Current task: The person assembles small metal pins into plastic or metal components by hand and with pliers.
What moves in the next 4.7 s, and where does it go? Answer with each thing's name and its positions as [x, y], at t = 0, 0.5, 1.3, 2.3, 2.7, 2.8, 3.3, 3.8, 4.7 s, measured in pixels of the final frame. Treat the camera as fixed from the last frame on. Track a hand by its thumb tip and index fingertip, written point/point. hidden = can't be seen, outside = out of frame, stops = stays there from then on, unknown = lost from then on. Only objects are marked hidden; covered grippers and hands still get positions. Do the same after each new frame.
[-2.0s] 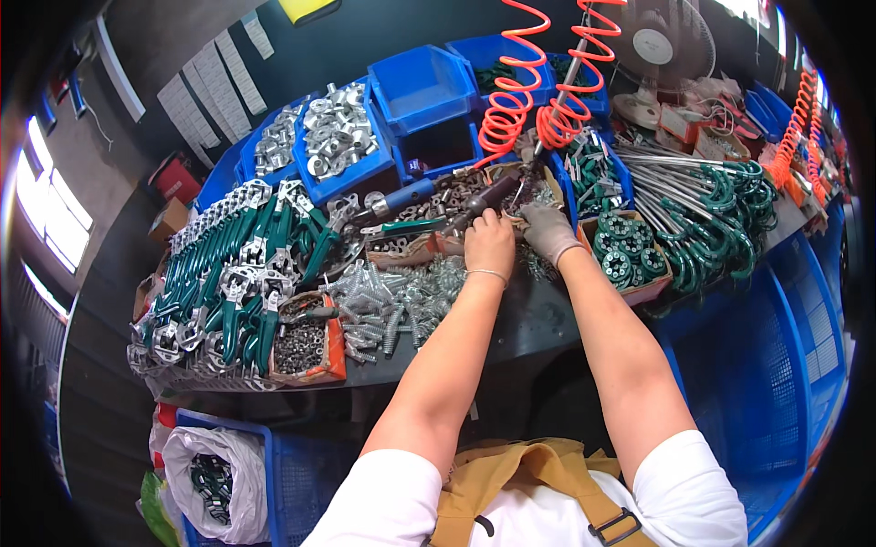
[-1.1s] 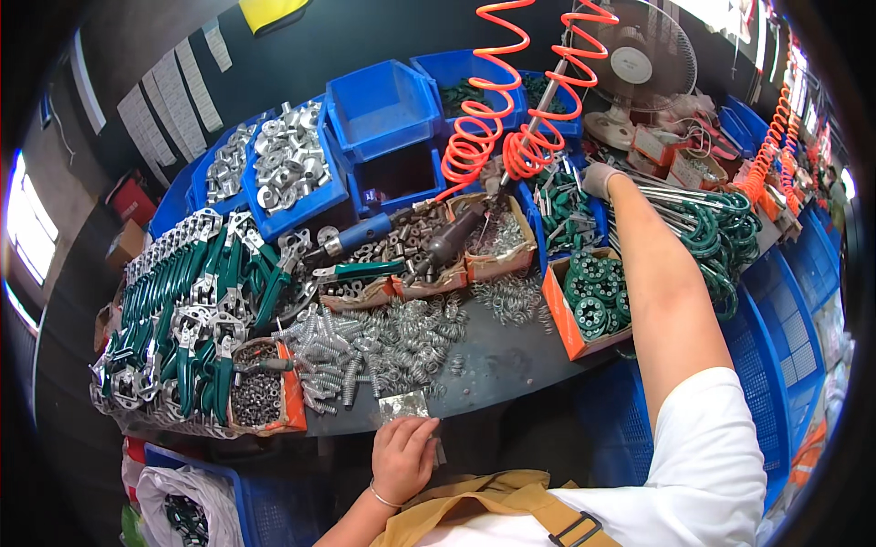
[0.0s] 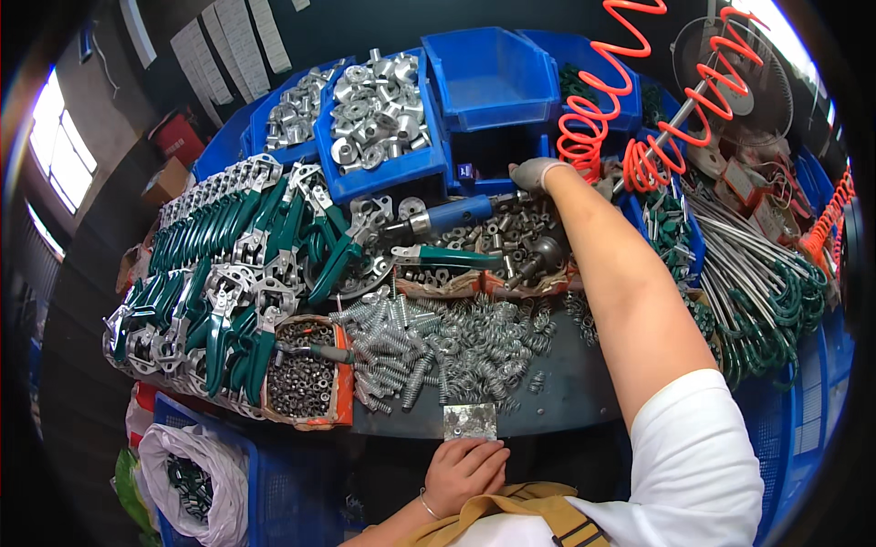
tangled small metal springs: hidden hidden hidden [588, 295] [594, 292] [593, 297] [595, 305] [588, 308] [604, 309]
left hand: [500, 464]/[506, 451] [502, 463]/[508, 452] [531, 341]/[533, 317] [583, 299]/[581, 287] [591, 298]/[590, 279] [593, 303]/[591, 284] [589, 308]/[589, 300] [583, 301]/[581, 311] [604, 317]/[603, 299]
right hand: [509, 170]/[524, 180] [514, 171]/[528, 180] [550, 306]/[553, 307] [600, 293]/[587, 296] [603, 288]/[597, 294] [607, 288]/[594, 298] [610, 292]/[591, 312] [601, 302]/[599, 312] [619, 299]/[608, 305]

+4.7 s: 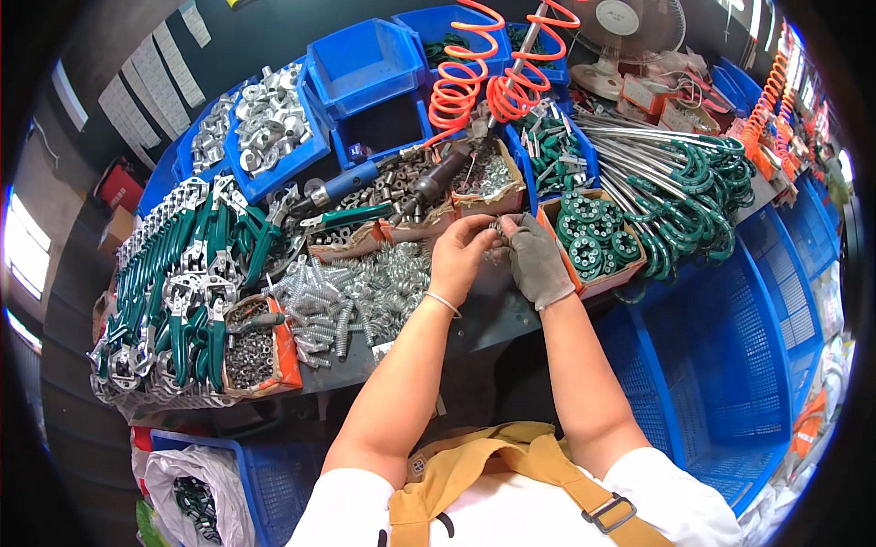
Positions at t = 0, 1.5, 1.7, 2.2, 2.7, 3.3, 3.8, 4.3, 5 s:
tangled small metal springs: [497, 227] [468, 222] [480, 218] [486, 234] [486, 229] [487, 221] [487, 220] [493, 221] [495, 231]
left hand: [497, 234]/[494, 219] [464, 230]/[461, 212] [475, 213]/[473, 216] [466, 207]/[477, 237] [474, 219]/[478, 231] [482, 221]/[486, 216] [483, 222]/[486, 213] [486, 226]/[484, 214] [489, 231]/[493, 236]
right hand: [507, 215]/[501, 224] [479, 217]/[472, 216] [483, 216]/[485, 210] [495, 244]/[486, 235] [498, 234]/[497, 218] [496, 218]/[502, 208] [492, 224]/[495, 214] [500, 219]/[496, 218] [504, 229]/[502, 224]

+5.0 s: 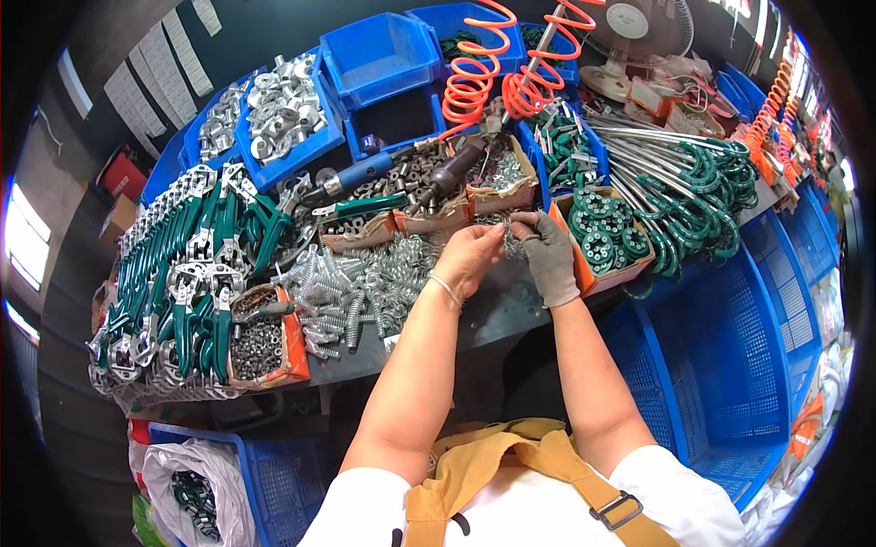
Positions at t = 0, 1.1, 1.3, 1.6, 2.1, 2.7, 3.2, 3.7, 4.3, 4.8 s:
left hand: [502, 225]/[505, 231] [485, 210]/[482, 223] [478, 204]/[476, 198] [469, 208]/[469, 202] [479, 210]/[478, 202] [500, 226]/[499, 221] [476, 213]/[484, 228] [451, 238]/[459, 226] [470, 228]/[466, 219] [493, 220]/[487, 216]
right hand: [517, 224]/[515, 219] [500, 249]/[494, 243] [499, 257]/[490, 241] [482, 286]/[474, 273] [494, 267]/[489, 252] [515, 220]/[509, 225] [515, 237]/[503, 226] [499, 249]/[496, 233] [496, 219]/[498, 213] [500, 223]/[497, 228]

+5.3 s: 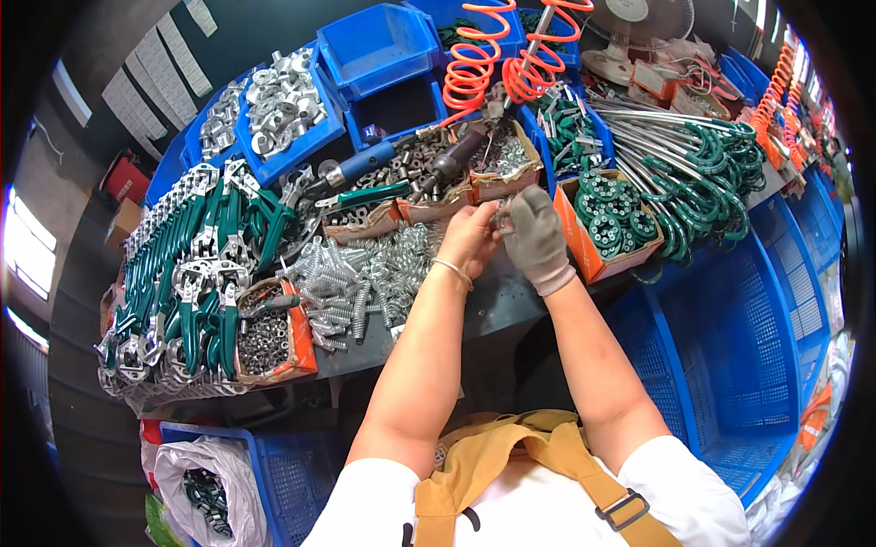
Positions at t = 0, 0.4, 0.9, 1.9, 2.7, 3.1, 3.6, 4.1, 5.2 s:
tangled small metal springs: hidden hidden hidden [500, 207] [504, 226] [521, 217] [511, 221] [506, 222] [517, 212]
left hand: [497, 198]/[498, 210] [459, 188]/[460, 180] [451, 188]/[449, 180] [498, 215]/[496, 195] [481, 191]/[492, 219] [509, 213]/[505, 193] [495, 204]/[505, 226] [495, 202]/[498, 218] [509, 210]/[508, 202]
right hand: [509, 219]/[510, 208] [502, 233]/[502, 210] [488, 237]/[485, 223] [512, 204]/[506, 204] [510, 234]/[508, 223] [517, 227]/[520, 211] [520, 230]/[516, 224] [515, 234]/[514, 224] [524, 201]/[525, 203]

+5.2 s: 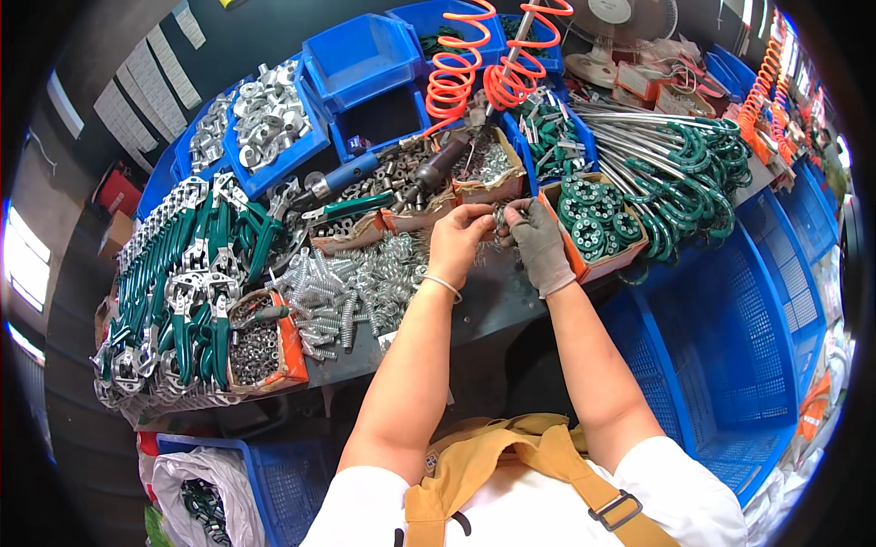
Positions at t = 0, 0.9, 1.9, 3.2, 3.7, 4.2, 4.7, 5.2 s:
right hand: [508, 207]/[509, 210] [512, 216]/[509, 209] [501, 210]/[505, 204] [501, 227]/[507, 216] [509, 219]/[515, 210] [510, 211]/[515, 208] stops

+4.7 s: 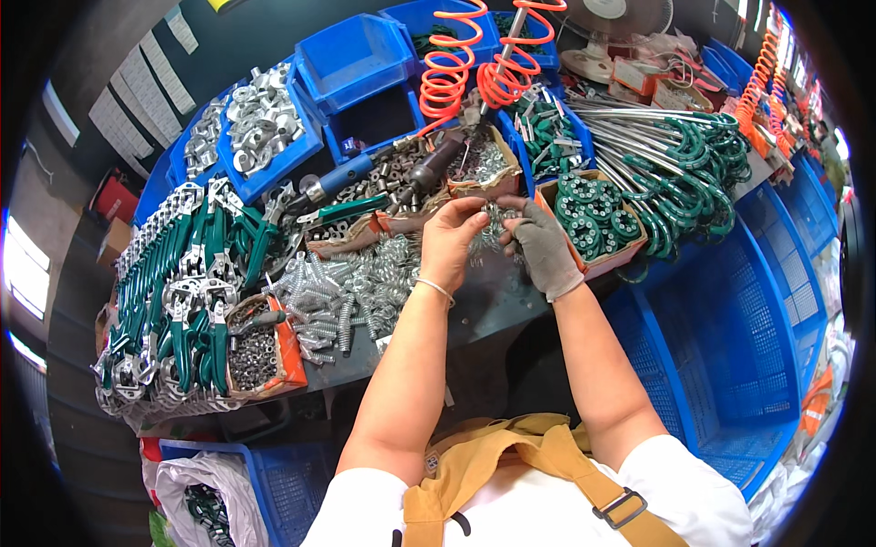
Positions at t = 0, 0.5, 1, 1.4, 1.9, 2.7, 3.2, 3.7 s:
left hand: [485, 215]/[482, 201] [486, 213]/[485, 209] [466, 212]/[459, 205] [479, 222]/[478, 219] [486, 227]/[484, 224] [498, 222]/[501, 212] [482, 221]/[481, 212] [458, 217]/[455, 215]
right hand: [510, 212]/[503, 208] [503, 210]/[501, 211] [540, 229]/[546, 221] [584, 247]/[600, 246] [607, 230]/[617, 238] [517, 230]/[522, 231] [494, 215]/[499, 219] [510, 218]/[508, 205]

